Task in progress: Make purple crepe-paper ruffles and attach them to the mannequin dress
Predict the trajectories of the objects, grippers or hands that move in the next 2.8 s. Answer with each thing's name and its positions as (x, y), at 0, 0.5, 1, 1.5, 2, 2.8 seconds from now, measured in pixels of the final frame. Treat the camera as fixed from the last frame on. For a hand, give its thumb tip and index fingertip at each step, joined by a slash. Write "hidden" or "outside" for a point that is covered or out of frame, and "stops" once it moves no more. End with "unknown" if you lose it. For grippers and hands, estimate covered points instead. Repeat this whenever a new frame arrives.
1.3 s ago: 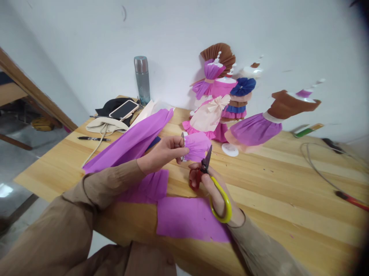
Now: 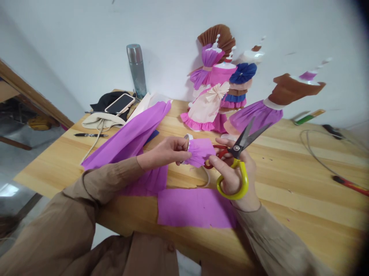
scissors with red and yellow handles: (235, 156) (233, 156) (221, 165) (208, 170) stops
small purple crepe-paper ruffle: (200, 152) (201, 152) (194, 136) (194, 135) (196, 140) (197, 141)
thin white tape roll: (187, 146) (188, 149) (182, 139) stops
left hand: (195, 156)/(185, 157) (196, 155)/(189, 158) (191, 140)/(181, 144) (191, 139)/(180, 144) (195, 145)/(183, 150) (195, 148)/(180, 150)
right hand: (209, 154)/(214, 143) (207, 154)/(214, 145) (210, 167)/(203, 155) (196, 168)/(189, 162) (199, 166)/(196, 172) (199, 165)/(194, 168)

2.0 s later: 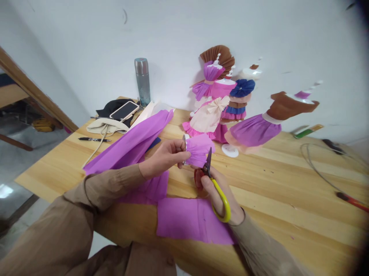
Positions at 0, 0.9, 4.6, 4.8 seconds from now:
small purple crepe-paper ruffle: (198, 150) (199, 151) (199, 158) (199, 158)
left hand: (197, 154)/(185, 158) (197, 157)/(182, 158) (190, 164)/(182, 163) (190, 164)/(182, 163)

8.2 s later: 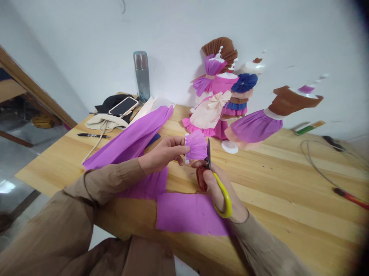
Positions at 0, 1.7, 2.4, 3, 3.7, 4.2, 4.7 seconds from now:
scissors with red and yellow handles: (211, 173) hidden (212, 173) (231, 166) (214, 174) (213, 175) (213, 177)
small purple crepe-paper ruffle: (197, 146) (196, 144) (196, 145) (192, 139) (193, 141) (196, 159) (199, 167)
thin white tape roll: (187, 149) (186, 147) (186, 147) (185, 148) (185, 142) (192, 149) (189, 161)
left hand: (195, 150)/(188, 154) (196, 150)/(188, 154) (196, 150)/(186, 155) (191, 141)/(185, 146) (190, 147)/(187, 149) (191, 161)/(187, 162) (196, 168)/(188, 171)

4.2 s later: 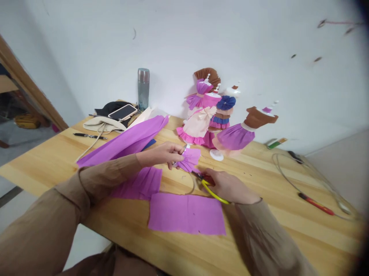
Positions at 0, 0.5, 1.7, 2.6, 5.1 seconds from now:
small purple crepe-paper ruffle: (189, 159) (191, 166) (207, 173) (201, 172) (195, 173)
thin white tape roll: (186, 150) (183, 161) (201, 159) (203, 156) (196, 162)
left hand: (184, 161)/(180, 162) (189, 166)/(182, 171) (186, 155)/(188, 158) (189, 169)/(186, 174) (187, 168)/(183, 171)

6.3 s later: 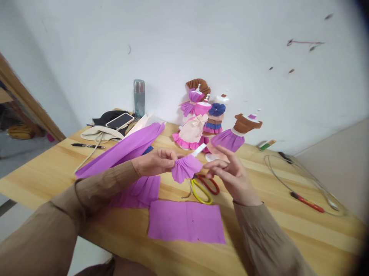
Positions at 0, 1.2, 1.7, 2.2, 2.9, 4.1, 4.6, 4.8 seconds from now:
scissors with red and yellow handles: (202, 186) hidden (218, 178) (214, 181) (210, 182) (221, 195) (217, 187) (218, 187)
small purple crepe-paper ruffle: (186, 168) (172, 146) (176, 160) (179, 167) (182, 174) (175, 170) (169, 168) (168, 168)
thin white tape roll: (197, 152) (179, 129) (188, 142) (191, 149) (194, 156) (189, 154) (180, 155) (179, 158)
left hand: (177, 165)/(174, 168) (165, 144)/(163, 147) (167, 157)/(165, 159) (170, 164)/(168, 166) (174, 171)/(172, 172) (173, 169)/(169, 169) stops

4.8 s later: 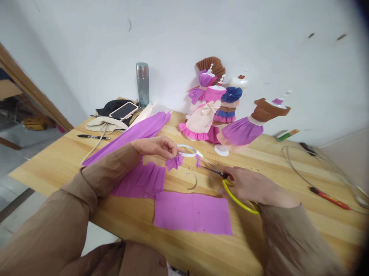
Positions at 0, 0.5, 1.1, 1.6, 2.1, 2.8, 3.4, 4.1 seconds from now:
scissors with red and yellow handles: (227, 180) (218, 180) (227, 193) stops
small purple crepe-paper ruffle: (174, 161) (171, 167) (170, 163) (183, 171) (192, 161) (198, 163) (187, 161) (186, 159)
thin white tape roll: (186, 150) (184, 152) (186, 164) (182, 171) stops
left hand: (176, 162)/(172, 161) (177, 170)/(170, 168) (174, 167)/(168, 164) (181, 169)/(176, 168) (180, 153)/(188, 154) (195, 160)/(199, 151) (190, 161)/(187, 163) (190, 161)/(183, 164)
right hand: (220, 187)/(211, 168) (222, 180)/(218, 174) (195, 166)/(188, 167) (192, 165)/(190, 162) (200, 163)/(200, 168) (206, 162)/(207, 165) (196, 166)/(193, 159) (190, 169)/(191, 152)

